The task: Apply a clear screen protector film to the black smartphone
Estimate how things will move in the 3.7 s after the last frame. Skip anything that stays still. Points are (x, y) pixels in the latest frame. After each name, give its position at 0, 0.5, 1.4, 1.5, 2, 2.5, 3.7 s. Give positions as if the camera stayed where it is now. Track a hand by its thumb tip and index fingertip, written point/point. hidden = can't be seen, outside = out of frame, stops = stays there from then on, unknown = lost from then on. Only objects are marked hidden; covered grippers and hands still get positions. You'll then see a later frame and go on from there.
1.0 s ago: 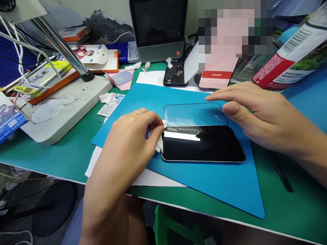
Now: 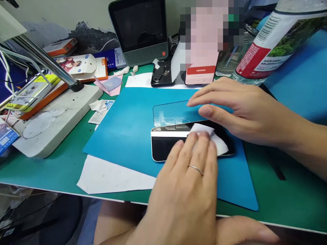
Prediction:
white cleaning wipe: (209, 140) (159, 136) (226, 133) (216, 133) (163, 137) (163, 143) (210, 150)
left hand: (279, 229)/(213, 142) (192, 191)/(169, 135) outside/(231, 135) (304, 217)/(217, 135) (186, 189)/(170, 141) (179, 189)/(168, 148) (276, 227)/(214, 155)
right hand: (198, 110)/(186, 113) (199, 108)/(184, 109) (238, 93)/(192, 109) (239, 96)/(194, 112) (211, 164)/(185, 118) (213, 168)/(189, 120) (246, 123)/(200, 117)

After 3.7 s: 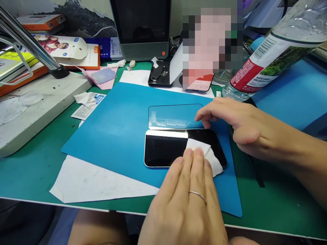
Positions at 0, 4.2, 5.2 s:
clear screen protector with black rim: (178, 117) (180, 114) (208, 124)
white cleaning wipe: (204, 157) hidden (164, 160)
right hand: (249, 138)/(197, 123) (253, 100)/(193, 116) (299, 86)/(204, 117)

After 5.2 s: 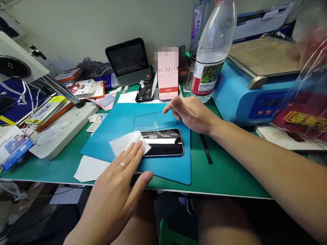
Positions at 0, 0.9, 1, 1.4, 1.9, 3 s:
clear screen protector with black rim: (155, 121) (154, 122) (154, 121) (155, 120) (156, 121) (148, 129)
white cleaning wipe: (130, 145) (115, 142) (114, 141) (110, 140) hidden (106, 146)
left hand: (151, 174)/(148, 147) (126, 161)/(130, 144) (124, 159)/(129, 145) (108, 141)/(107, 144) (143, 141)/(146, 133) (139, 121)/(135, 122)
right hand: (173, 96)/(164, 118) (159, 111)/(161, 110) (160, 111)/(161, 107) (166, 123)/(163, 105) (167, 125)/(162, 104) (159, 121)/(161, 125)

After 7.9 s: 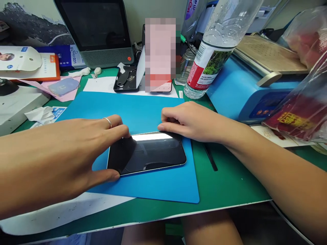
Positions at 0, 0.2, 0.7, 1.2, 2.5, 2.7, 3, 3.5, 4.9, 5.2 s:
clear screen protector with black rim: (147, 151) (146, 151) (155, 158) stops
white cleaning wipe: hidden hidden (76, 159) (106, 153) (117, 146) (120, 148) (118, 145) (162, 142) (102, 166) (113, 161)

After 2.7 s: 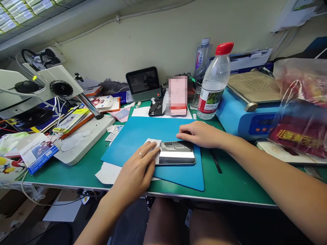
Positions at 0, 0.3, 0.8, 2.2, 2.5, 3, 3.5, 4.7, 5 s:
white cleaning wipe: (153, 148) (152, 146) (178, 147) (144, 157) (149, 155) (174, 150) (152, 151) (154, 144) (144, 151)
left hand: (153, 158)/(161, 147) (160, 163)/(160, 143) (212, 183)/(189, 147) (147, 173)/(152, 154) (157, 170)/(158, 154) (188, 166)/(185, 152) (160, 165)/(163, 151) (162, 155)/(162, 145) (153, 170)/(151, 153)

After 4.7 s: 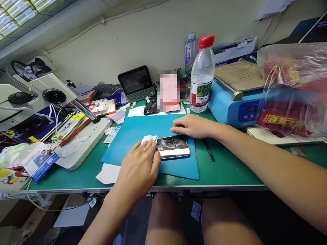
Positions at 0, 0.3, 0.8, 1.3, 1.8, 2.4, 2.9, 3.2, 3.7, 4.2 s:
white cleaning wipe: (150, 142) (140, 151) (144, 150) (149, 140) (149, 148) (153, 145) (152, 150) (144, 158) (149, 147) (143, 144)
left hand: (157, 152)/(158, 143) (150, 167)/(148, 152) (143, 161)/(150, 152) (150, 144)/(153, 145) (147, 150)/(155, 147) (151, 149)/(155, 151) (152, 149)/(158, 150) (147, 153)/(152, 151) (156, 147)/(150, 140) (152, 145)/(143, 137)

